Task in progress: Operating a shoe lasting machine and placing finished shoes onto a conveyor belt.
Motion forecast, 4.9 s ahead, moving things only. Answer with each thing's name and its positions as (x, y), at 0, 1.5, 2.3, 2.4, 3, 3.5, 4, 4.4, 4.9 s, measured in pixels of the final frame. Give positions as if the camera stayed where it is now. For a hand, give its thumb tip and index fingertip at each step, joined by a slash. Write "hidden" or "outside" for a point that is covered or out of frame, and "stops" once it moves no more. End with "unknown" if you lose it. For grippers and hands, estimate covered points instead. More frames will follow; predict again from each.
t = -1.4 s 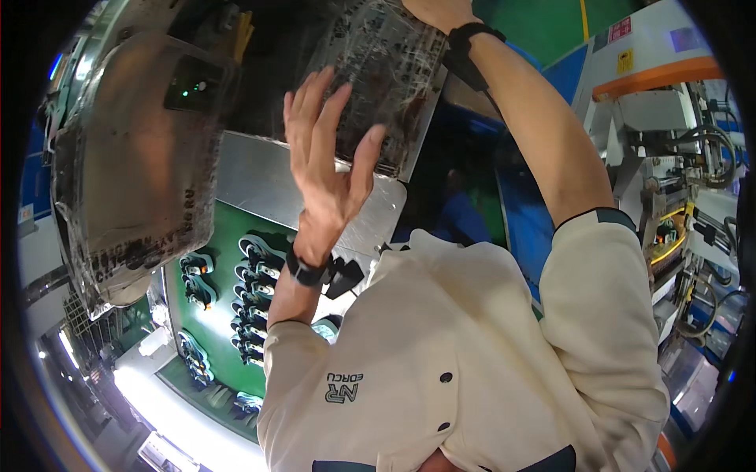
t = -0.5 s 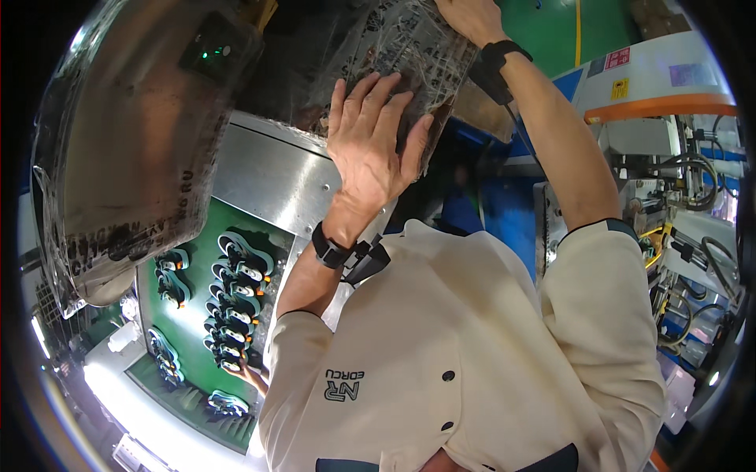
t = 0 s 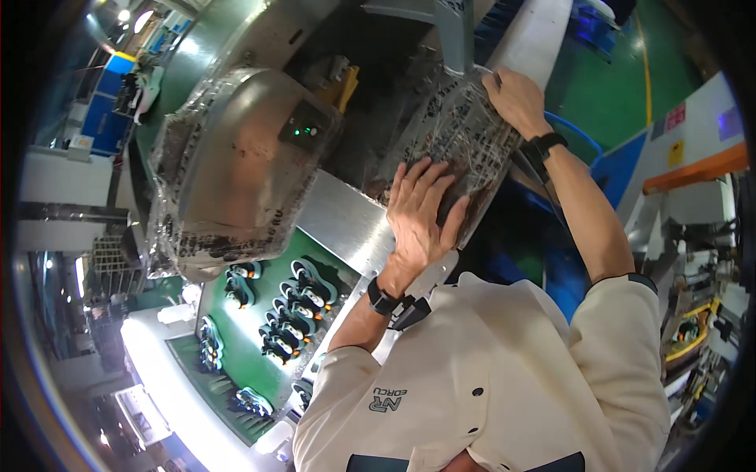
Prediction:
black and mint sneaker: (147, 92) (158, 59) (477, 142) (478, 140) (456, 133) (453, 129) (530, 156) (641, 322) (638, 427)
left hand: (461, 199)/(450, 177) (148, 107)/(130, 80) (417, 175)/(409, 116) (431, 176)/(412, 119) (436, 166)/(391, 120) (440, 174)/(404, 135) (432, 158)/(415, 135) (632, 318)/(638, 293) (682, 342)/(677, 330)
right hand: (488, 75)/(499, 82) (490, 91)/(496, 79) (503, 173)/(515, 108) (506, 170)/(512, 105) (462, 141)/(463, 108) (473, 128)/(481, 110) (509, 171)/(542, 134) (628, 337)/(644, 318) (633, 441)/(636, 442)

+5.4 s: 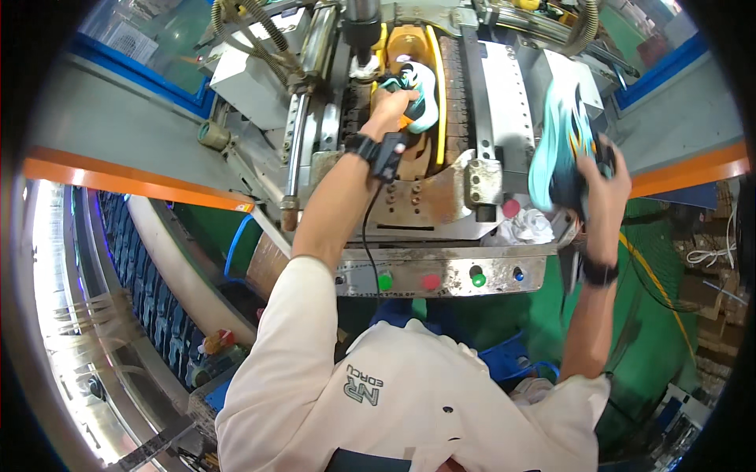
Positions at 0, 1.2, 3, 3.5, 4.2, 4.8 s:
black and mint sneaker: (415, 97) (334, 374) (364, 470) stops
black and mint sneaker: (567, 147) (414, 104) stops
left hand: (416, 94)/(411, 93) (334, 387)/(336, 377) outside/(314, 471) (221, 456)/(217, 431) outside outside
right hand: (585, 156)/(596, 140) (366, 263)/(363, 260) (184, 348)/(181, 338) (210, 427)/(201, 430) (200, 403)/(197, 401) (200, 403)/(195, 401)

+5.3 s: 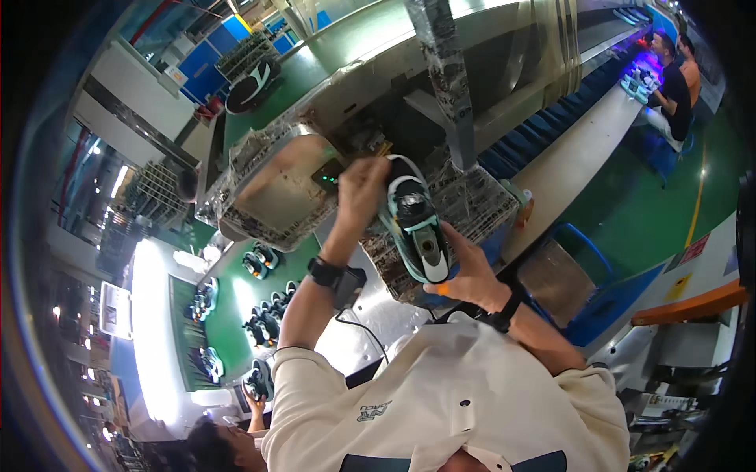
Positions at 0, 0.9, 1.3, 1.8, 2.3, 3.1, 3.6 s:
black and mint sneaker: hidden outside outside outside outside (610, 471) (549, 383)
black and mint sneaker: (415, 222) (399, 195) (417, 195) (557, 461) hidden outside outside
left hand: (386, 165)/(387, 166) (426, 245)/(417, 216) (419, 242)/(413, 215) (536, 401)/(552, 383) outside/(621, 470) (602, 463)/(607, 452) (528, 388)/(532, 368)
right hand: (431, 282)/(439, 220) (439, 199)/(453, 164) (431, 211)/(451, 179) (530, 433)/(578, 426) unknown

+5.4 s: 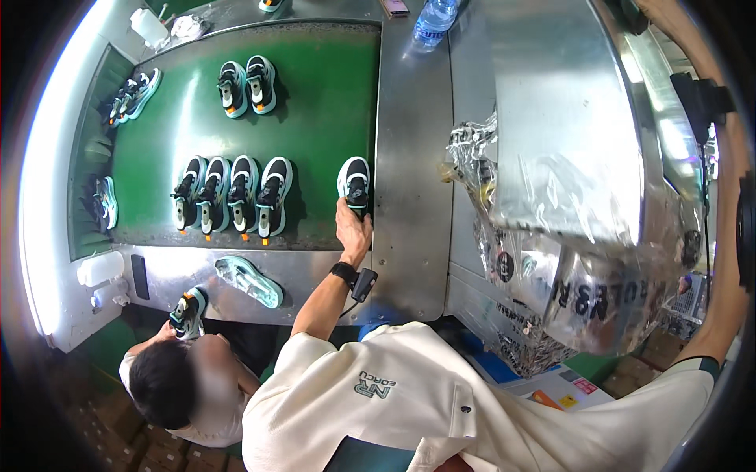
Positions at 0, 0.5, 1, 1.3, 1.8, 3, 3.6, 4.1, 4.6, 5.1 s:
black and mint sneaker: hidden hidden hidden outside outside (483, 454) (424, 425) (319, 257) (307, 179) (323, 189)
black and mint sneaker: hidden (689, 87) outside outside outside outside outside outside hidden hidden
left hand: (365, 216)/(344, 198) (365, 212)/(339, 188) (574, 415)/(565, 415) outside outside (470, 444)/(473, 431) (410, 410)/(407, 405) (314, 259)/(309, 251) (329, 205)/(313, 191) (333, 212)/(314, 199)

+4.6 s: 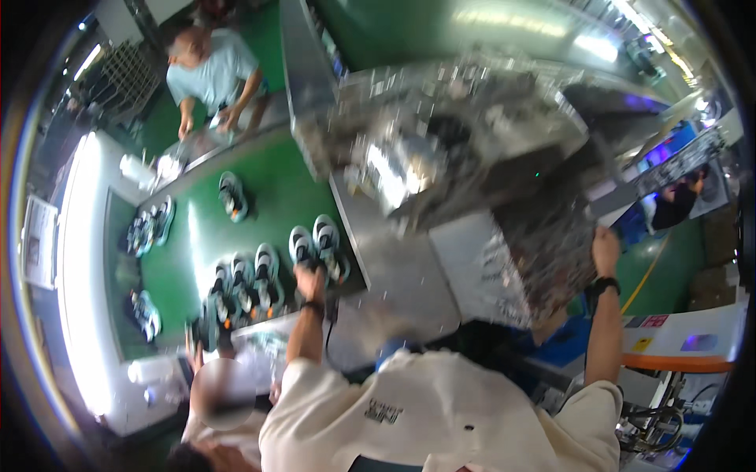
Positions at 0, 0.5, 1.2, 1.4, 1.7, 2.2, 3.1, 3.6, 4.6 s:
black and mint sneaker: (304, 251) (317, 252) (327, 268) (327, 268) (327, 268) (327, 268) (327, 268) (327, 268) hidden
left hand: (331, 264)/(314, 261) (334, 266)/(316, 264) (540, 275)/(536, 243) (538, 266)/(532, 235) (535, 265)/(530, 235) (534, 262)/(527, 234) (532, 260)/(526, 233) (531, 259)/(525, 234) (545, 251)/(547, 222)
right hand: (606, 233)/(606, 240) (592, 223)/(588, 229) (581, 219)/(582, 222) (577, 218)/(579, 221) (579, 220)/(582, 220) (577, 220)/(581, 215) (576, 219)/(580, 209) (576, 219)/(581, 208) (575, 225)/(580, 222)

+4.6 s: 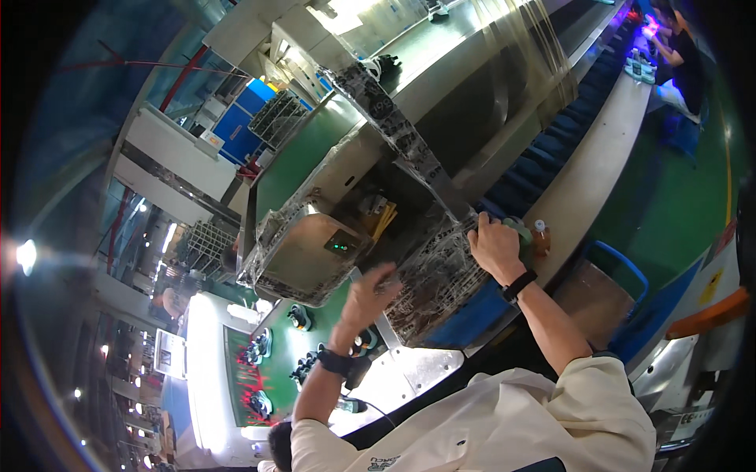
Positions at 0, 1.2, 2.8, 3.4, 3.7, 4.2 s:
black and mint sneaker: (384, 68) (304, 115) (406, 248) (500, 377) hidden hidden
left hand: (395, 281)/(388, 259) (262, 130)/(254, 121) (416, 275)/(398, 245) (479, 351)/(506, 340) outside unknown
right hand: (473, 231)/(487, 222) (457, 241)/(466, 225) (426, 260)/(433, 237) (487, 404)/(540, 384) unknown

